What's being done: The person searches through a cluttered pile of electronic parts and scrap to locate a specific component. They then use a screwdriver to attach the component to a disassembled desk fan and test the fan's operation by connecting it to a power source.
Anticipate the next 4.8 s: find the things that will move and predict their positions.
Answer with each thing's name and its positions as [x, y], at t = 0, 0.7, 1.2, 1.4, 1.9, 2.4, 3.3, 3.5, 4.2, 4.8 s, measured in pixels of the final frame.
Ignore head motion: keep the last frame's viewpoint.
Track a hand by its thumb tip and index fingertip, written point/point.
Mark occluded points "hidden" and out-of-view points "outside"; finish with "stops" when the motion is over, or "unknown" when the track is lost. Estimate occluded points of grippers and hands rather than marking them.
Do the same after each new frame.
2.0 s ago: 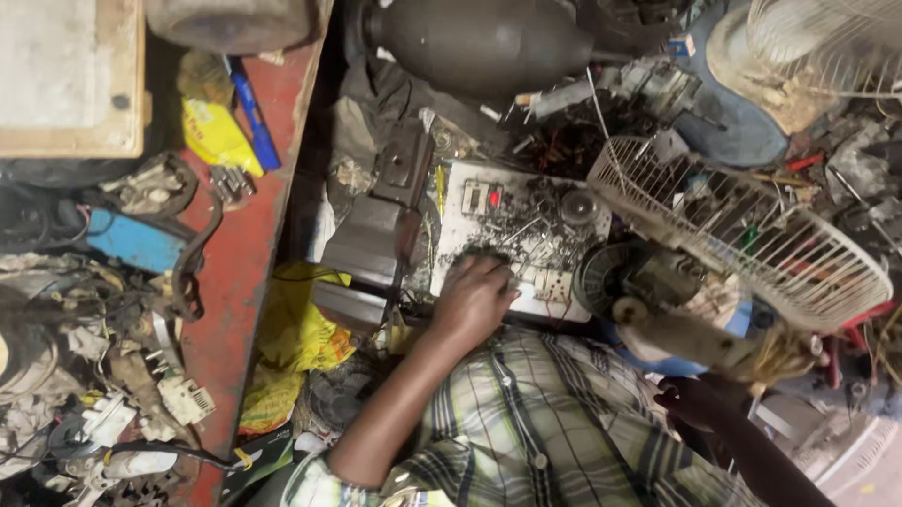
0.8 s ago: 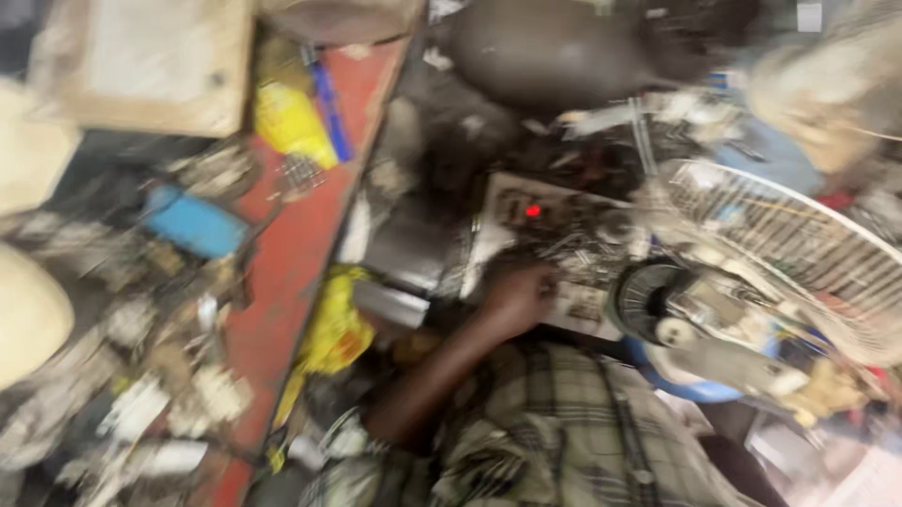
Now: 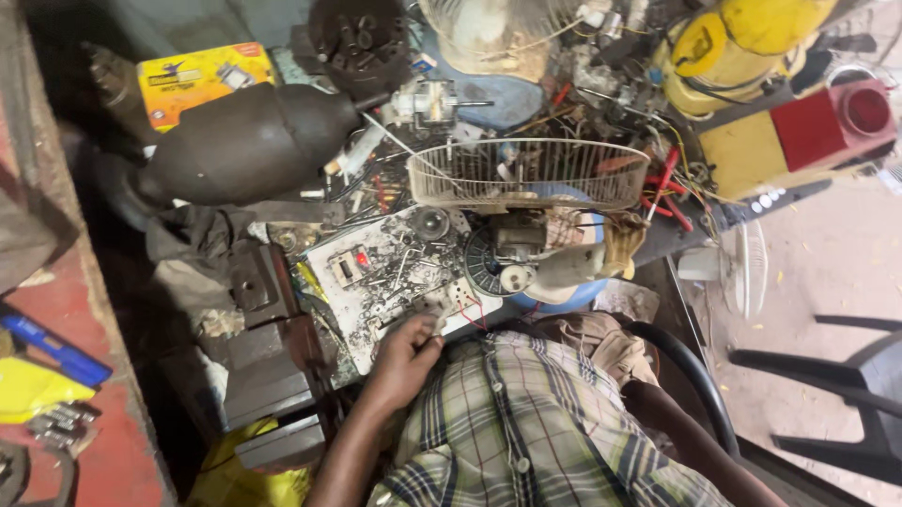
flat metal link arm: [435, 311] [365, 333] [358, 343] [356, 347] [346, 347] hidden hidden hidden [604, 368] [588, 350]
left hand: [440, 340]/[438, 325] [363, 346]/[364, 336] [350, 358]/[358, 347] [348, 365]/[356, 359] [346, 360]/[351, 352] [403, 330]/[398, 313] [428, 313]/[414, 309] [431, 308]/[418, 306] [613, 379]/[607, 371] [609, 367]/[596, 336]
right hand: [608, 395]/[608, 386] [595, 430]/[588, 413] [594, 432]/[586, 418] [599, 435]/[588, 418] [600, 428]/[601, 415] [637, 385]/[636, 374] [706, 383]/[702, 368] [713, 387]/[708, 378] [667, 404]/[654, 363] [651, 377]/[638, 353]

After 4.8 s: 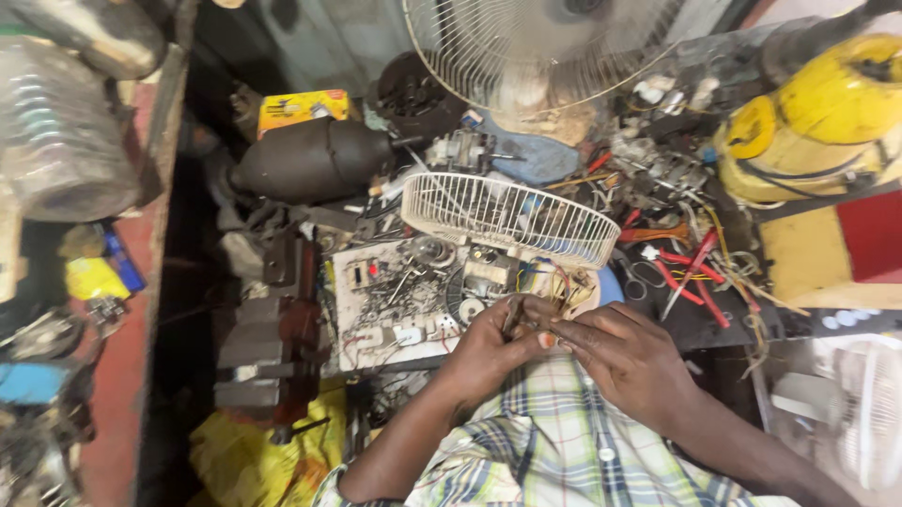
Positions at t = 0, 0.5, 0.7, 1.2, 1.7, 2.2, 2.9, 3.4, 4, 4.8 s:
flat metal link arm: [533, 323] [575, 291] [610, 271] [644, 257] stops
small screw: [552, 328] [727, 299] [748, 272] [662, 243] [649, 240] [646, 239] [650, 241] hidden hidden hidden
left hand: [545, 339]/[544, 314] [585, 295]/[585, 278] [610, 287]/[604, 272] [636, 276]/[628, 263] [646, 267]/[616, 249] [643, 265]/[612, 251] [651, 268]/[619, 248] [656, 277]/[634, 261] [643, 272]/[628, 260] [638, 270]/[624, 258]
right hand: [573, 350]/[561, 324] [733, 310]/[735, 290] [756, 286]/[755, 265] [679, 249]/[665, 238] [671, 243]/[655, 234] [667, 240]/[648, 235] [671, 237]/[649, 230] [666, 242]/[656, 232] [671, 240]/[650, 236] [657, 243]/[654, 234]

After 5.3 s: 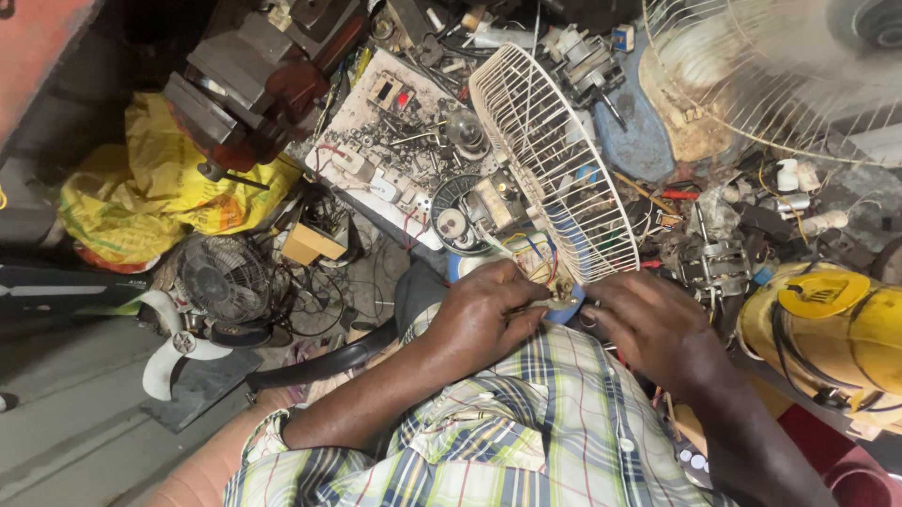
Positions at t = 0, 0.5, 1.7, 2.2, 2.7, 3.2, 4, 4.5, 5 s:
green-handled screwdriver: [603, 237] [603, 237] [603, 237] [633, 265] [670, 299] [665, 364] [639, 340] stops
flat metal link arm: [558, 301] [551, 292] [554, 285] [545, 295] [559, 322] [559, 326] [557, 331] [566, 338] [564, 337]
left hand: [540, 318]/[543, 296] [541, 306]/[542, 285] [541, 296]/[548, 277] [534, 306]/[542, 282] [551, 342]/[571, 309] [557, 328]/[576, 318] [544, 332]/[591, 316] [554, 349]/[587, 322] [557, 348]/[574, 322]
right hand: [589, 319]/[588, 289] [571, 306]/[577, 293] [629, 394]/[640, 387] [568, 272]/[567, 258] [674, 305]/[691, 299] [691, 381]/[741, 370] [664, 361]/[706, 344] [675, 369]/[704, 345] [695, 371]/[706, 358]

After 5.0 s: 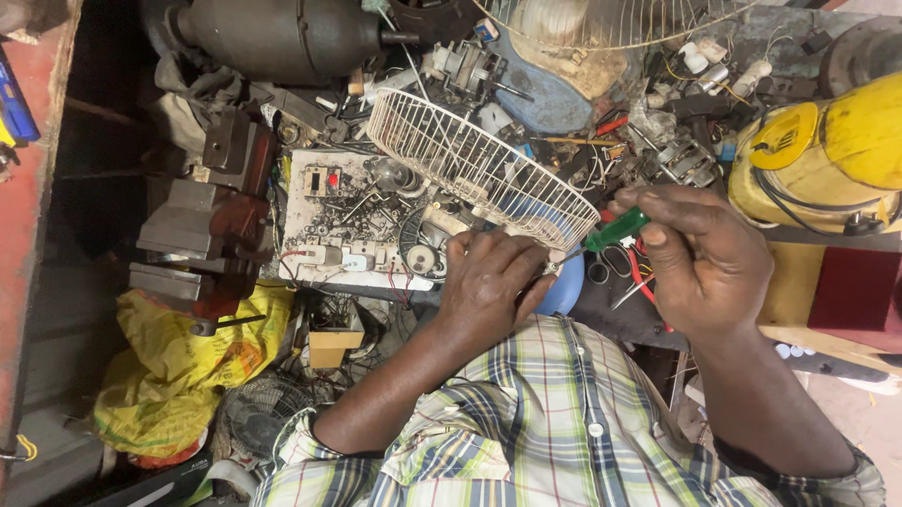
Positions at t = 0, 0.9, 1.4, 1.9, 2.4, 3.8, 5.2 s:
green-handled screwdriver: [610, 234] [611, 240] [587, 233] hidden hidden hidden hidden
flat metal link arm: [546, 271] [541, 271] [541, 263] [530, 263] [523, 261] [528, 258] [530, 257]
left hand: [551, 284]/[546, 254] [551, 284]/[545, 241] [546, 276]/[540, 237] [538, 273]/[520, 224] [534, 271]/[517, 218] [533, 271]/[516, 210] [534, 272]/[517, 209]
right hand: [649, 225]/[648, 208] [642, 262]/[641, 233] [637, 248]/[634, 236] [639, 251]/[630, 237] [632, 256]/[599, 231] [636, 254]/[627, 235] [626, 262]/[606, 243]

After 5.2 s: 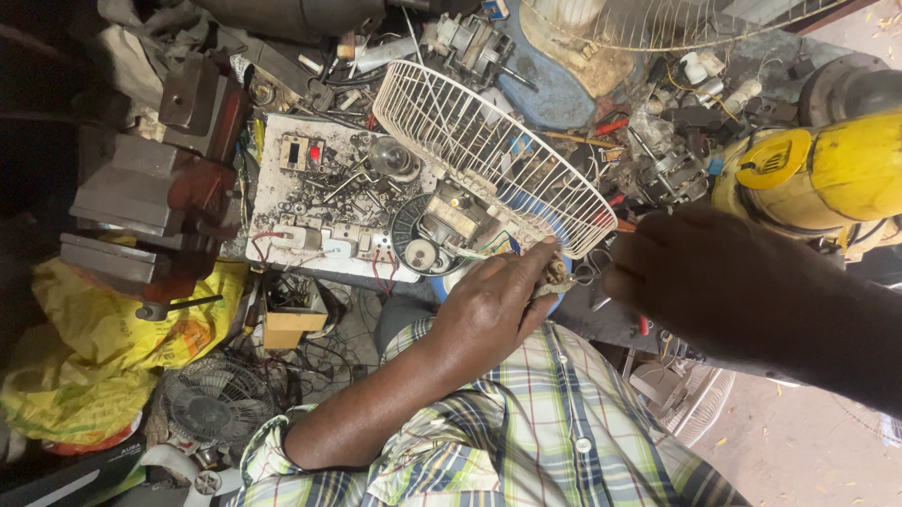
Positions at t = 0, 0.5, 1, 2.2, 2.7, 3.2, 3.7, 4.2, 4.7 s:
green-handled screwdriver: hidden hidden hidden hidden hidden [752, 264] [657, 279] [596, 238] [565, 256]
flat metal link arm: [554, 287] [552, 286] [553, 285] [555, 288] [550, 274] [542, 289] [534, 268] [529, 269] [507, 292]
left hand: [553, 301]/[548, 237] [553, 301]/[546, 237] [553, 298]/[554, 238] [553, 302]/[553, 238] [549, 287]/[543, 223] [554, 307]/[551, 262] [536, 277]/[533, 259] [538, 281]/[535, 254] [504, 302]/[503, 275]
right hand: [650, 304]/[632, 283] [645, 304]/[630, 279] [638, 308]/[631, 289] [641, 284]/[652, 290] [648, 299]/[641, 281] [750, 272]/[795, 245] [657, 285]/[662, 272] [596, 265]/[600, 249] [558, 275]/[562, 265]

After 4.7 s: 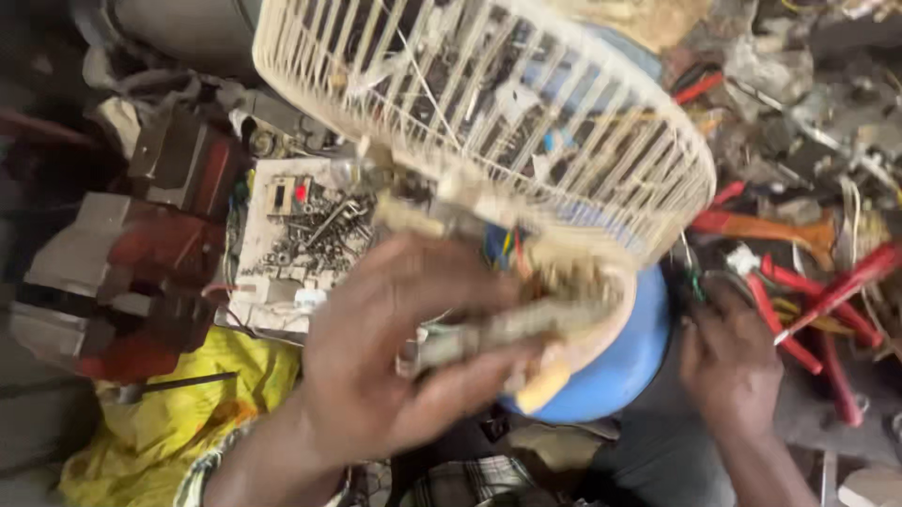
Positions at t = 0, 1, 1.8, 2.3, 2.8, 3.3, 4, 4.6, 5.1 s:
green-handled screwdriver: [695, 286] [683, 313] [686, 300] [687, 296] [688, 289] [685, 311] [673, 315] [656, 406] outside
flat metal link arm: [514, 327] [568, 355] [564, 344] [577, 359] [528, 357] stops
disassembled white and blue desk fan: [514, 225] [514, 225] [514, 225] [514, 225] [514, 225] [522, 212] [515, 212] [509, 208] [517, 205]
left hand: [513, 354]/[491, 285] [564, 408]/[533, 358] [552, 397]/[529, 345] [569, 412]/[541, 366] [392, 410]/[335, 331] [404, 375]/[318, 292] [433, 337]/[322, 274] [438, 323]/[327, 267] [442, 333]/[331, 268]
right hand: [690, 321]/[694, 302] [684, 351]/[688, 334] [690, 343]/[696, 324] [693, 339]/[699, 320] [688, 332]/[695, 315] [680, 331]/[701, 317] [668, 341]/[696, 320] outside/[580, 470] [861, 478]/outside

